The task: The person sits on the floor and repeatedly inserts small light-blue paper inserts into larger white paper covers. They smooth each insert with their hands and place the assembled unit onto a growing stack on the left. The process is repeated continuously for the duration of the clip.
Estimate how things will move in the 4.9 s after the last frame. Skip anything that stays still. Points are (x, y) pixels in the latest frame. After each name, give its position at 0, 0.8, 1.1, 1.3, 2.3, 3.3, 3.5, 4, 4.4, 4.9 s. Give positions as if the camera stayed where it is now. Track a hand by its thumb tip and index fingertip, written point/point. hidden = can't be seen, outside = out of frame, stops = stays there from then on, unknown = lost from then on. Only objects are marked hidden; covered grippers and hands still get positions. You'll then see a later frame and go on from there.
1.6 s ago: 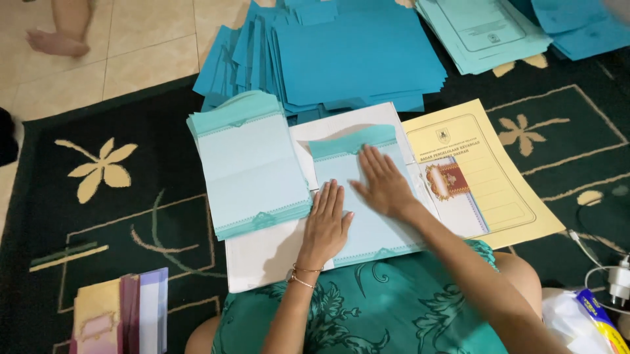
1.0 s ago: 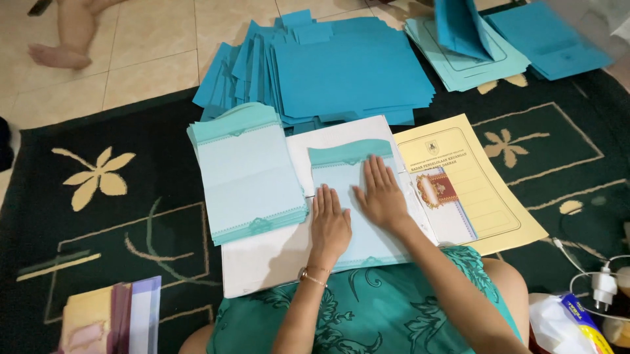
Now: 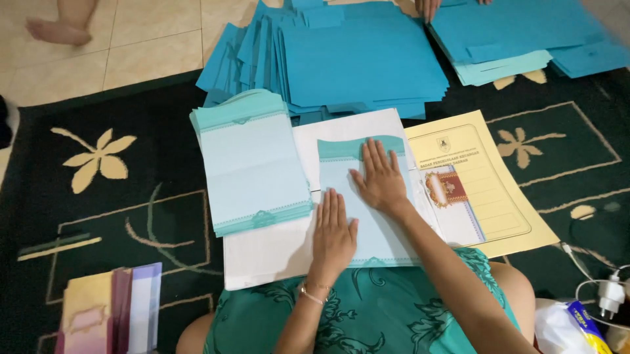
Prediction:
teal and white folding invitation card: (368, 202) (368, 195) (368, 200) (367, 199) (368, 200) (316, 172) (272, 162) (247, 164) (254, 164) (254, 164)
left hand: (357, 220)/(340, 195) (362, 205)/(349, 180) (359, 153)/(344, 133) (357, 157)/(342, 138) (358, 215)/(327, 196) (272, 206)/(258, 175) (236, 192)/(217, 165) (234, 184)/(218, 167) (346, 227)/(335, 200) (387, 233)/(379, 206)
right hand: (351, 169)/(363, 146) (367, 211)/(381, 186) (366, 209)/(378, 185) (364, 193)/(375, 171) (374, 232)/(392, 202) (366, 196)/(372, 172) (314, 181)/(323, 152) (283, 185)/(293, 156) (401, 180)/(412, 156) (458, 210)/(474, 203)

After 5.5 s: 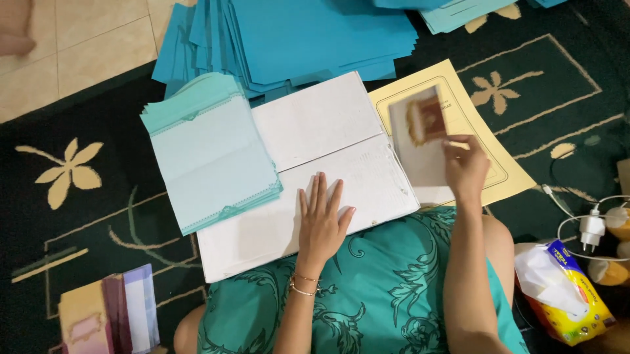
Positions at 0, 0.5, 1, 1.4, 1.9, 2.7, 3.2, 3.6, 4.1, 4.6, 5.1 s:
teal and white folding invitation card: (421, 138) (384, 132) (353, 136) (329, 143) (333, 154) (325, 152) (326, 149) (323, 148) (331, 175) (334, 176) (338, 179)
left hand: (355, 208)/(341, 180) (345, 187)/(355, 172) (317, 165)/(321, 159) (301, 167)/(290, 158) (339, 186)/(325, 165) (338, 188)/(327, 168) (335, 188)/(326, 168) (331, 186)/(321, 163) (334, 199)/(327, 179) (338, 201)/(322, 178) (337, 200)/(320, 178)
right hand: (447, 146)/(449, 140) (410, 146)/(414, 143) (397, 152)/(397, 146) (358, 171)/(359, 153) (354, 177)/(356, 159) (340, 140)/(349, 117) (352, 136)/(360, 117) (357, 134)/(360, 125) (376, 229)/(376, 215) (335, 179)/(345, 151) (323, 135)/(340, 110)

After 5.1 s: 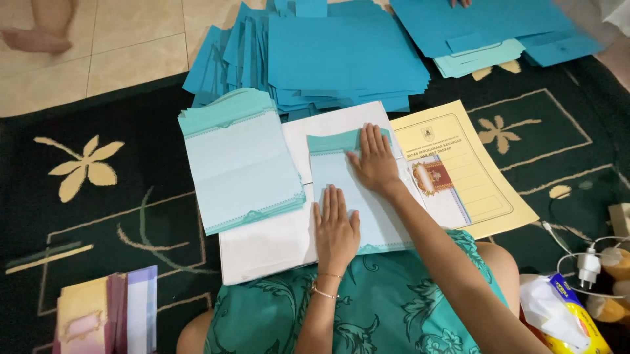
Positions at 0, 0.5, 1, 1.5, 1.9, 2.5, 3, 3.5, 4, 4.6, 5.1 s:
teal and white folding invitation card: (360, 192) (359, 190) (360, 190) (360, 191) (359, 192) (362, 190) (363, 192) (362, 199) (321, 174) (231, 162) (237, 169)
left hand: (357, 212)/(341, 190) (355, 186)/(338, 167) (352, 162)/(333, 146) (358, 210)/(341, 189) (356, 209)/(338, 188) (352, 153)/(334, 135) (358, 219)/(334, 198) (344, 236)/(316, 214) (292, 233)/(272, 196) (216, 207)/(187, 201) (236, 211)/(199, 203)
right hand: (346, 151)/(362, 130) (363, 198)/(371, 175) (364, 198)/(373, 174) (351, 167)/(365, 143) (348, 166)/(364, 142) (368, 200)/(376, 177) (368, 199)/(381, 176) (390, 193)/(415, 169) (370, 170)/(384, 141) (273, 162)/(281, 134) (290, 163)/(297, 154)

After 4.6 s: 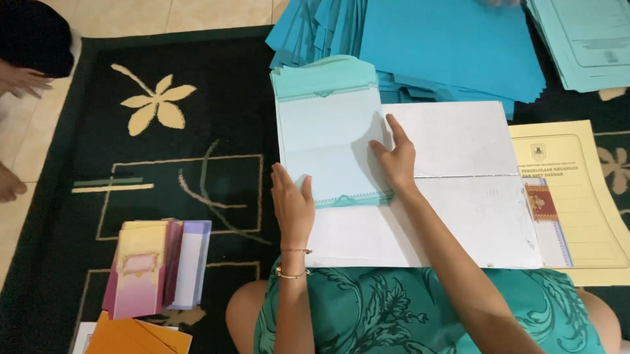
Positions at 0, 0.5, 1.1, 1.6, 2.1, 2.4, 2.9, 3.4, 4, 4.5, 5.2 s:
teal and white folding invitation card: (332, 134) (340, 143) (348, 139) stops
teal and white folding invitation card: (547, 221) (547, 221) (527, 215) (543, 212) (606, 191) (512, 189) (483, 167) (467, 175) (455, 167) stops
left hand: (309, 177)/(279, 164) (327, 185)/(293, 169) (449, 230)/(423, 197) (451, 230)/(430, 197) (454, 229)/(437, 196) (461, 229)/(465, 199) (445, 198)/(439, 196) (444, 201)/(430, 170) (448, 211)/(434, 188) (448, 210)/(435, 186) (433, 205)/(412, 178)
right hand: (374, 144)/(389, 115) (400, 148)/(399, 140) (546, 227)/(560, 225) (563, 228)/(574, 223) (621, 218)/(629, 215) (528, 203)/(540, 201) (535, 201)/(530, 197) (466, 215)/(477, 197) (459, 167)/(461, 149) (459, 162)/(479, 149) (464, 157)/(484, 143)

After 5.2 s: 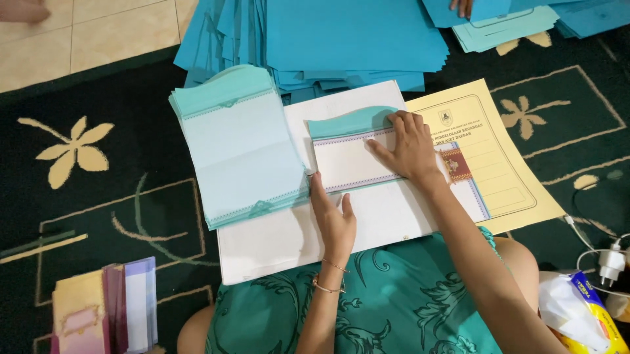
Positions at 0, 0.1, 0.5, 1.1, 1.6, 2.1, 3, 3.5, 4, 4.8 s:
teal and white folding invitation card: (357, 150) (359, 152) (355, 163) (372, 188) (369, 183) (364, 180) (367, 183) stops
left hand: (345, 196)/(318, 174) (343, 197)/(317, 172) (312, 196)/(306, 180) (374, 214)/(348, 183) (374, 207)/(351, 177) (362, 203)/(349, 176) (355, 149)/(338, 128) (371, 216)/(350, 190) (358, 145)/(340, 123) (362, 206)/(345, 181)
right hand: (369, 141)/(387, 123) (370, 142)/(387, 124) (394, 157)/(392, 142) (413, 276)/(407, 237) (359, 159)/(381, 130) (361, 191)/(381, 160) (361, 149)/(372, 124) (363, 148)/(373, 124) (362, 147)/(372, 123) (355, 136)/(374, 110)

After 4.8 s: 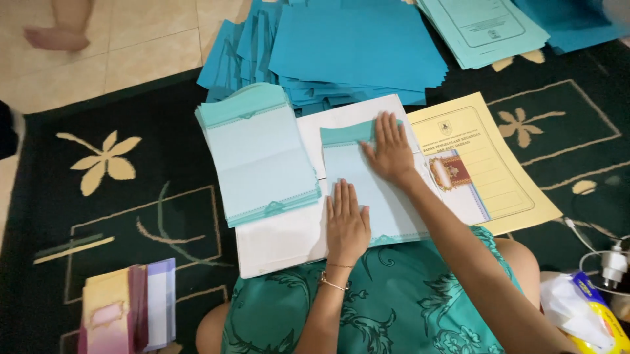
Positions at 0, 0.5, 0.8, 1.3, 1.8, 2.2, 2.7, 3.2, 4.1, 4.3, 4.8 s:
teal and white folding invitation card: (374, 183) (371, 180) (372, 180) (369, 185) (382, 190) (386, 190) (253, 154) (243, 157) (262, 160) stops
teal and white folding invitation card: (457, 187) (457, 187) (457, 187) (457, 187) (457, 187) (457, 187) (457, 187) (457, 187) (454, 188) (453, 182) (460, 171)
left hand: (367, 207)/(351, 185) (362, 172)/(349, 151) (363, 151)/(349, 132) (364, 184)/(347, 165) (362, 213)/(336, 194) (356, 206)/(335, 183) (234, 185)/(210, 169) (237, 186)/(211, 175) (386, 217)/(361, 190) stops
right hand: (360, 143)/(378, 119) (366, 195)/(372, 169) (367, 179)/(373, 156) (363, 137)/(373, 118) (396, 179)/(441, 161) (429, 179)/(429, 171) (296, 147)/(302, 115) (278, 153)/(290, 130) (465, 197)/(476, 187) (469, 190)/(484, 188) (481, 182)/(487, 182)

